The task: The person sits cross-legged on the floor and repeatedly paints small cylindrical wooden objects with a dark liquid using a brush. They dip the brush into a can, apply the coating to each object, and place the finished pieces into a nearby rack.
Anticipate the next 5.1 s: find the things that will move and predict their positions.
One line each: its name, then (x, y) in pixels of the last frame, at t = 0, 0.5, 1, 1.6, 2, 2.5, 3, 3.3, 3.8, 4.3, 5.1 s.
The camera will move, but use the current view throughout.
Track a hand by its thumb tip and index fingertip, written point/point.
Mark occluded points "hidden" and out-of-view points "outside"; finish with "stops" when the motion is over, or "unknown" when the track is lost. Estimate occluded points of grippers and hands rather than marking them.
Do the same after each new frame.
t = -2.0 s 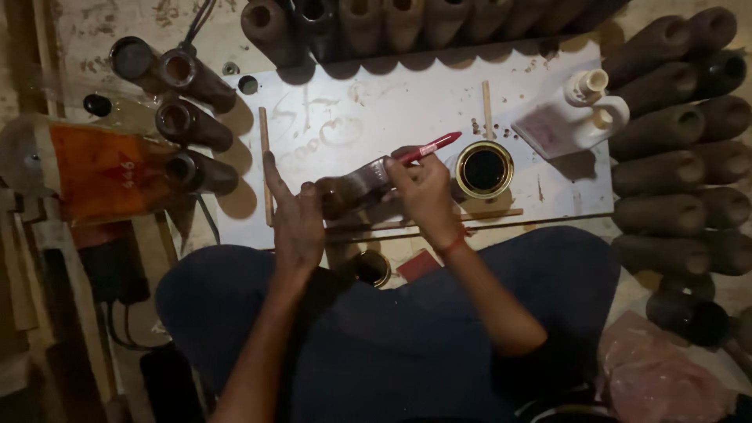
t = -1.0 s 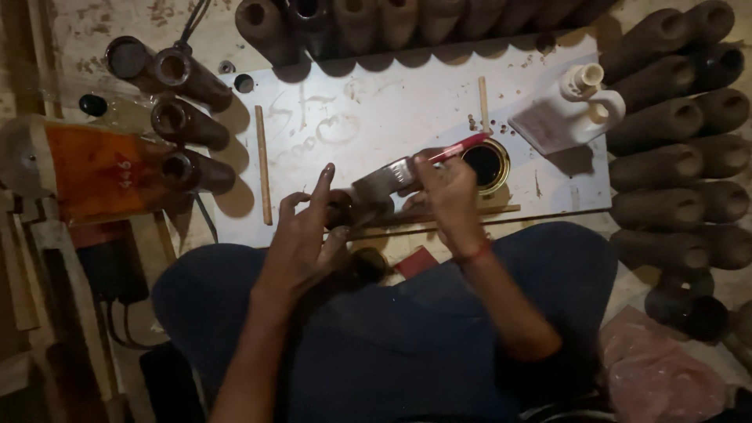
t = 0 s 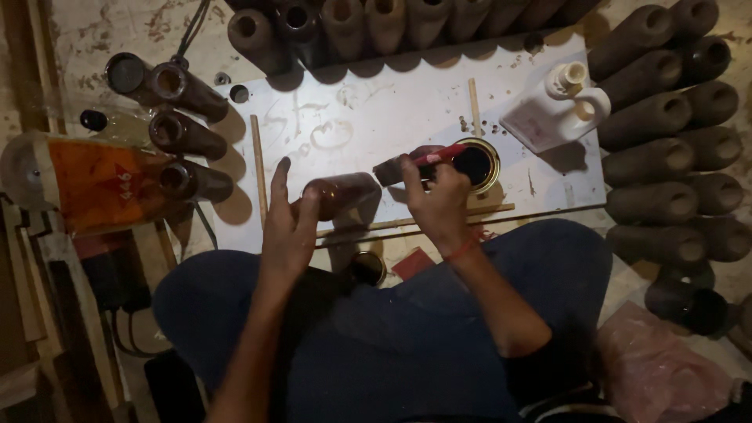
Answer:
red-handled paintbrush: (418, 162) (498, 183) (554, 199) (577, 212) (526, 224) (540, 245) (591, 249) (613, 245) (653, 241) (672, 241) (694, 239)
brown hollow wooden cylinder: (343, 194) (391, 201) (446, 206) (467, 209) (452, 184) (468, 188) (505, 197) (529, 207) (512, 242) (460, 269) (483, 278)
left hand: (311, 190)/(284, 161) (375, 180)/(351, 172) (423, 201)/(381, 165) (498, 228)/(491, 170) (441, 155)/(420, 116) (451, 149)/(427, 119) (510, 173)/(469, 132) (547, 203)/(506, 142) (534, 246)/(491, 190) (484, 265)/(424, 223) (498, 275)/(463, 229)
right hand: (399, 158)/(406, 157) (483, 177)/(487, 171) (541, 197)/(542, 187) (576, 213)/(570, 202) (527, 230)/(526, 216) (541, 250)/(536, 242) (594, 247)/(584, 240) (616, 245)/(603, 237) (656, 237)/(645, 230) (670, 238)/(664, 230) (695, 236)/(688, 228)

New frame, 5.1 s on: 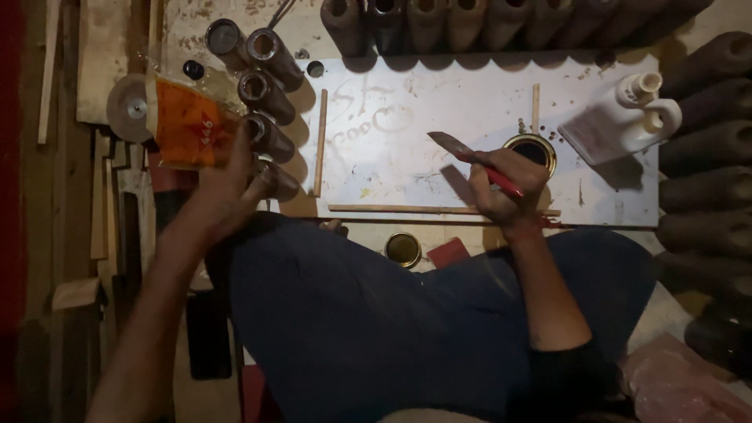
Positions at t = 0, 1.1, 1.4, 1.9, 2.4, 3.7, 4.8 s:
red-handled paintbrush: (477, 163) (526, 202) (551, 202) (560, 206) (543, 198) (541, 211) (534, 215)
brown hollow wooden cylinder: (275, 183) (293, 157) stops
left hand: (272, 173)/(241, 119) (317, 248)/(370, 205) (386, 306)/(430, 265) (445, 367)/(482, 328) (423, 284)/(451, 260) (455, 291)/(461, 263) outside
right hand: (480, 161)/(469, 150) (585, 214)/(553, 206) (601, 221)/(577, 211) (621, 215)/(597, 213) (595, 197)/(561, 186) (565, 205)/(544, 199) (549, 212)/(532, 202)

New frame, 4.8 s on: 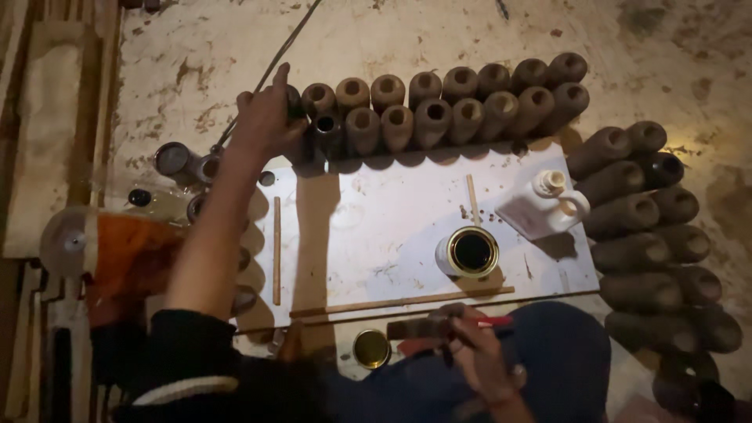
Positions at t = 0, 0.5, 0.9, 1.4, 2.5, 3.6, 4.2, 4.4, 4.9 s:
red-handled paintbrush: (449, 325) (449, 334) (451, 331) (520, 283) (531, 254) (458, 287) (467, 291) (470, 306) (445, 350)
dark hollow wooden cylinder: (290, 105) (291, 116) (259, 84) (324, 248) (346, 276) (378, 296) (386, 287) (391, 294) (391, 301)
left hand: (303, 125)/(284, 62) (308, 91)/(267, 40) (232, 39)/(168, 15) (239, 228)/(241, 213) (357, 307)/(328, 234) (385, 331)/(383, 285) (397, 315)/(377, 270) (391, 327)/(387, 278) (388, 334)/(392, 288)
right hand: (460, 321)/(445, 312) (461, 329)/(441, 324) (461, 327)/(442, 318) (520, 278)/(515, 272) (519, 245)/(518, 244) (454, 282)/(448, 272) (459, 283)/(458, 273) (450, 295)/(450, 284) (423, 353)/(423, 333)

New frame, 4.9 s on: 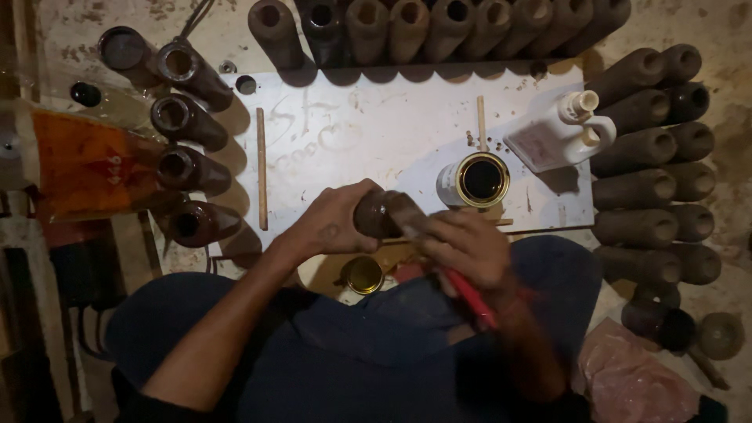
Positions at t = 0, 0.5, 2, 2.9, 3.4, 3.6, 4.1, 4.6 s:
red-handled paintbrush: (441, 261) (456, 226) (473, 211) (483, 274) (482, 274) (434, 283) (437, 260) (433, 257)
left hand: (373, 249)/(379, 202) (374, 246)/(381, 200) (371, 246)/(381, 195) (378, 251)/(389, 189) (378, 248)/(388, 191) (390, 238)/(386, 180) (380, 232)/(381, 183) (369, 244)/(373, 194)
right hand: (416, 264)/(418, 243) (440, 218)/(435, 212) (463, 205)/(462, 191) (442, 260)/(445, 260) (457, 332)/(459, 258) (407, 264)/(414, 254) (414, 241)/(413, 226) (409, 255)/(408, 240)

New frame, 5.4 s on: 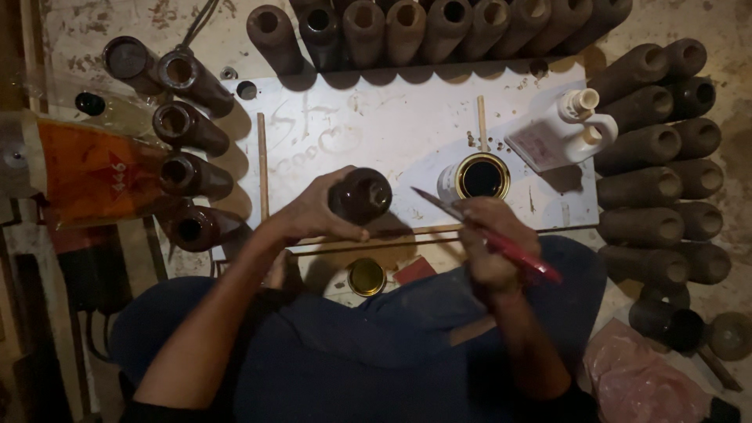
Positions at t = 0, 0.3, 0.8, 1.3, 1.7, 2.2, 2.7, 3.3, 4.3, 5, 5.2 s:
red-handled paintbrush: (482, 231) (493, 212) (520, 198) (528, 188) (532, 186) (551, 187) (534, 177) (554, 170) (404, 168) (401, 173) (411, 168)
dark hollow wooden cylinder: (360, 196) (365, 206) (356, 201) (360, 207) (357, 204) (357, 199) (346, 200) (344, 207) (337, 210) stops
left hand: (367, 243)/(375, 186) (371, 247)/(382, 192) (366, 242)/(370, 181) (367, 242)/(374, 181) (339, 230)/(327, 142) (387, 234)/(395, 181) (391, 239)/(374, 161) (296, 209)/(258, 182) (274, 222)/(275, 217) (290, 224)/(273, 202) (300, 222)/(272, 200)
right hand: (462, 218)/(460, 215) (483, 207)/(480, 192) (524, 194)/(524, 180) (540, 181)/(526, 167) (537, 182)/(530, 163) (544, 180)/(557, 168) (516, 169)/(527, 160) (542, 165)/(545, 159) (389, 171)/(396, 162) (384, 172)/(391, 164) (391, 172)/(395, 163)

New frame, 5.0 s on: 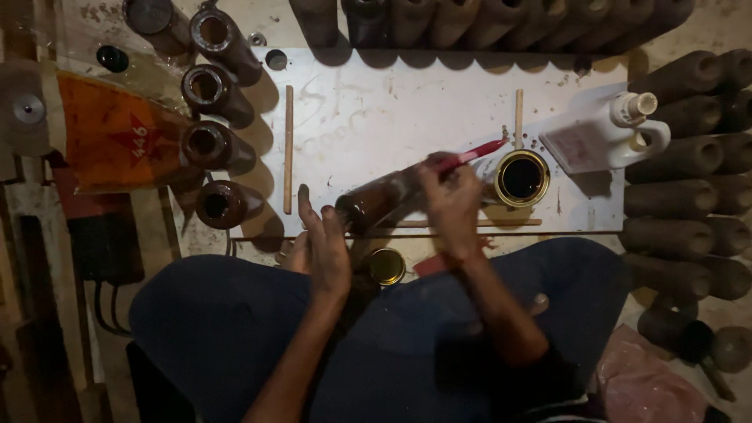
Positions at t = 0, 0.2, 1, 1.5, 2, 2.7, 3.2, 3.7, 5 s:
red-handled paintbrush: (439, 167) (451, 163) (436, 168) (416, 264) (418, 260) (411, 189) (424, 178) (432, 171) (597, 165)
dark hollow wooden cylinder: (371, 202) (371, 204) (376, 206) (375, 202) (370, 197) (364, 196) (372, 202) (368, 199) (386, 197)
left hand: (324, 211)/(302, 185) (335, 210)/(303, 184) (353, 224)/(316, 186) (323, 207)/(301, 178) (308, 207)/(298, 182) (292, 206)/(294, 203) (329, 207)/(304, 178) (340, 211)/(304, 176) (410, 239)/(429, 190)
right hand: (423, 165)/(429, 156) (431, 165)/(433, 156) (417, 174)/(420, 164) (392, 248)/(385, 238) (390, 249)/(389, 240) (406, 192)/(406, 181) (414, 179)/(414, 170) (417, 172)/(419, 163) (570, 160)/(581, 154)

